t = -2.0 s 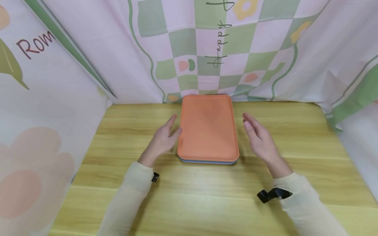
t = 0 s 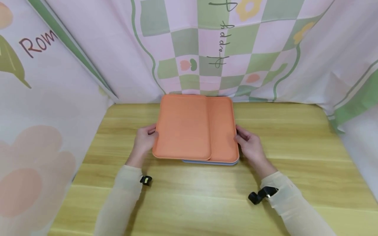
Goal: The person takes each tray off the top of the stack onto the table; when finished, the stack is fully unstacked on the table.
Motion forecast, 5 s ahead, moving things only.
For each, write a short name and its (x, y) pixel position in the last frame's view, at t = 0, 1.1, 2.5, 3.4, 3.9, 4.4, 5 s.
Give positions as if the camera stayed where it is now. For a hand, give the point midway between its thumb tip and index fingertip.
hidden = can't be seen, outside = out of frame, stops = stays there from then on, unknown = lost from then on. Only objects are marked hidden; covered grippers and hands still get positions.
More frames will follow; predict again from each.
orange tray: (183, 126) (148, 132) (133, 129) stops
orange tray: (220, 128) (220, 128) (220, 128) (220, 128) (220, 128) (220, 128) (205, 128)
left hand: (166, 128) (133, 135) (117, 132) (117, 127) (152, 117) (179, 125) (189, 130)

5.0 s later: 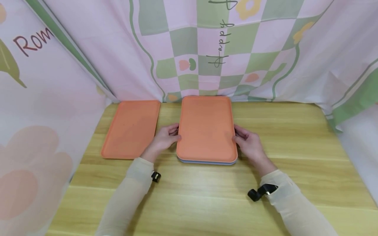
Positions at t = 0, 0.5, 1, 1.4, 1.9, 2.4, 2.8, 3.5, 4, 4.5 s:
orange tray: (207, 128) (197, 127) (187, 127) (181, 126) (179, 126) (180, 126) (180, 126) (180, 126) (181, 126) (191, 125)
blue tray: hidden (197, 161) (185, 161) (180, 160) hidden hidden hidden hidden hidden hidden
lavender tray: hidden (197, 163) (185, 162) (180, 161) hidden hidden hidden hidden hidden hidden
left hand: (188, 130) (179, 129) (168, 128) (163, 127) stops
right hand: (240, 130) (230, 130) (219, 129) (214, 128) (212, 129) (214, 128) (214, 129) (213, 129) (214, 128) (226, 127)

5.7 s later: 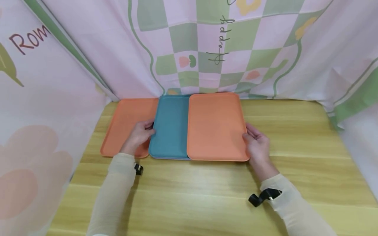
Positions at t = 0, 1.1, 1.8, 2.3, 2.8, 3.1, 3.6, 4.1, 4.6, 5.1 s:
orange tray: (217, 125) (239, 129) (235, 128) stops
right hand: (253, 128) (272, 129) (272, 126) (271, 127) (270, 126) (263, 123) (237, 124) (221, 125) (212, 127) (213, 127)

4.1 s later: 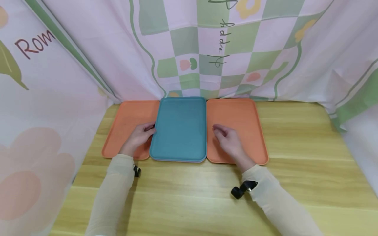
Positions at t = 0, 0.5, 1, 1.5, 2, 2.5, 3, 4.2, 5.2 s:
teal tray: (180, 128) (180, 128) (180, 128) (181, 127) (182, 126) (187, 129) (197, 130) (248, 129) (288, 135)
right hand: (222, 127) (213, 128) (214, 129) (215, 127) (216, 125) (220, 127) (232, 127) (285, 130) (327, 137)

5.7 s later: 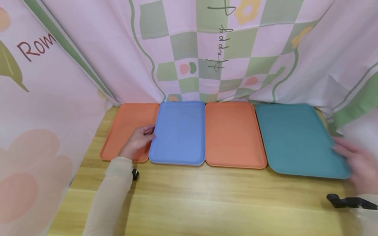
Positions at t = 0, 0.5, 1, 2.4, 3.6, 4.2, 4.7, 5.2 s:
right hand: (338, 141) (339, 138) (338, 135) (290, 123) (235, 124) (219, 126) (212, 128) (214, 128)

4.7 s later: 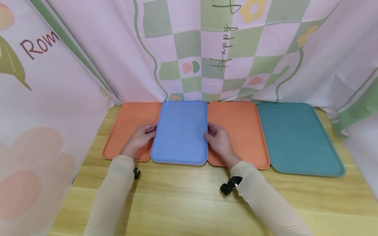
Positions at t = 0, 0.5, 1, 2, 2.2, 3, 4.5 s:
blue tray: (181, 132) (182, 131) (190, 135) (210, 147) (210, 154) (212, 185) (210, 205)
right hand: (214, 128) (216, 128) (222, 128) (238, 125) (236, 130) (228, 150) (220, 166)

